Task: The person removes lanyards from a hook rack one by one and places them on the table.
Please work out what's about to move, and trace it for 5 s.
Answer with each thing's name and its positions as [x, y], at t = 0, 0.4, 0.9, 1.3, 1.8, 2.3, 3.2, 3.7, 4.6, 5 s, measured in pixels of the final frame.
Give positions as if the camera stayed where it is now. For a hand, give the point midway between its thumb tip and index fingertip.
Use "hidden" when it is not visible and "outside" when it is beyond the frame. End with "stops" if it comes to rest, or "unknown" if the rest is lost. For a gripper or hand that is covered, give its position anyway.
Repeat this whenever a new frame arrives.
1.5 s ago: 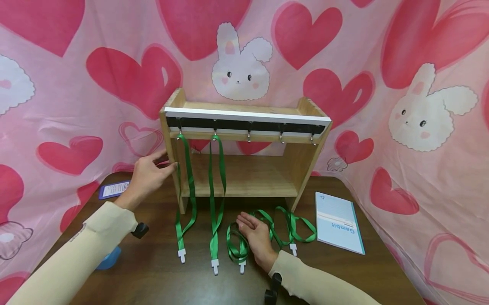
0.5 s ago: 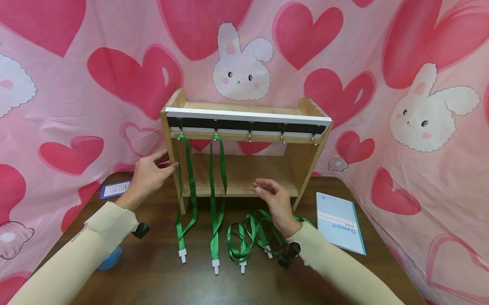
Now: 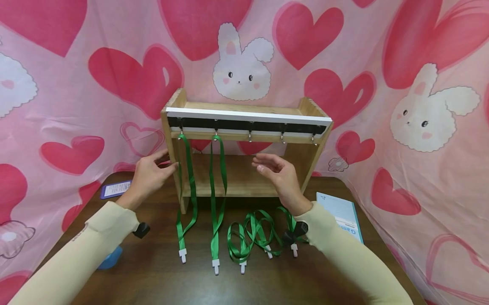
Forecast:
green lanyard with white clip: [213, 208] [213, 208] [213, 208] [213, 208] [213, 208] [214, 207] [206, 209] [206, 209] [208, 215] [207, 222]
right hand: [257, 162] [249, 151] [232, 151] [221, 147] [213, 143] [206, 143] [203, 139] [204, 140] [210, 160] [210, 177]

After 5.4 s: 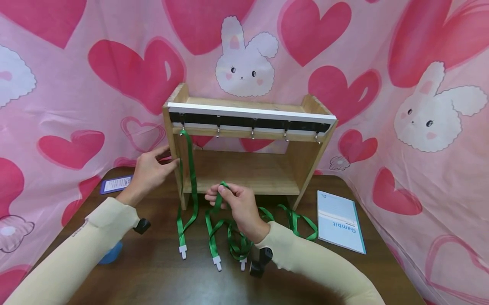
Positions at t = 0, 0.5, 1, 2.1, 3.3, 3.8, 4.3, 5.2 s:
green lanyard with white clip: [210, 225] [213, 232] [214, 237] [214, 242] [216, 235] stops
right hand: [212, 189] [212, 204] [209, 218] [208, 220] [211, 209] [215, 191] [208, 165] [182, 136]

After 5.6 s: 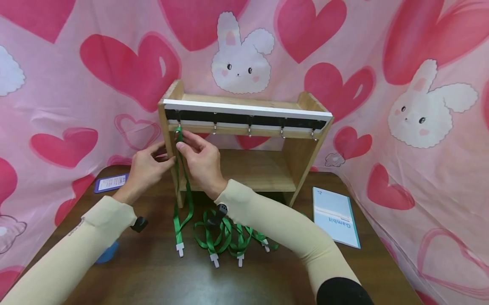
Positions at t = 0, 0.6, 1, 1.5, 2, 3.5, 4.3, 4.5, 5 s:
green lanyard with white clip: [188, 191] [186, 193] [186, 192] [184, 192] [183, 192] [188, 232] [190, 240] stops
right hand: [175, 135] [164, 134] [166, 131] [168, 135] [171, 141] [176, 216] [178, 221] stops

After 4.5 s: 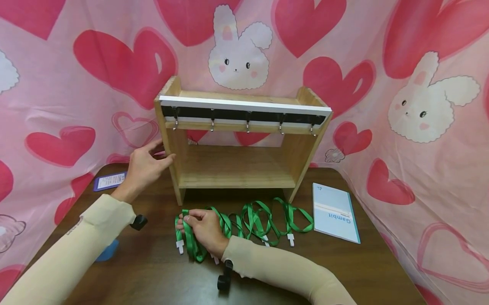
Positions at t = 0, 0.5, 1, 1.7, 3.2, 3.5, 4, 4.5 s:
right hand: [178, 218] [179, 216] [182, 215] [182, 215] [189, 206] [199, 200] [221, 195] [246, 183]

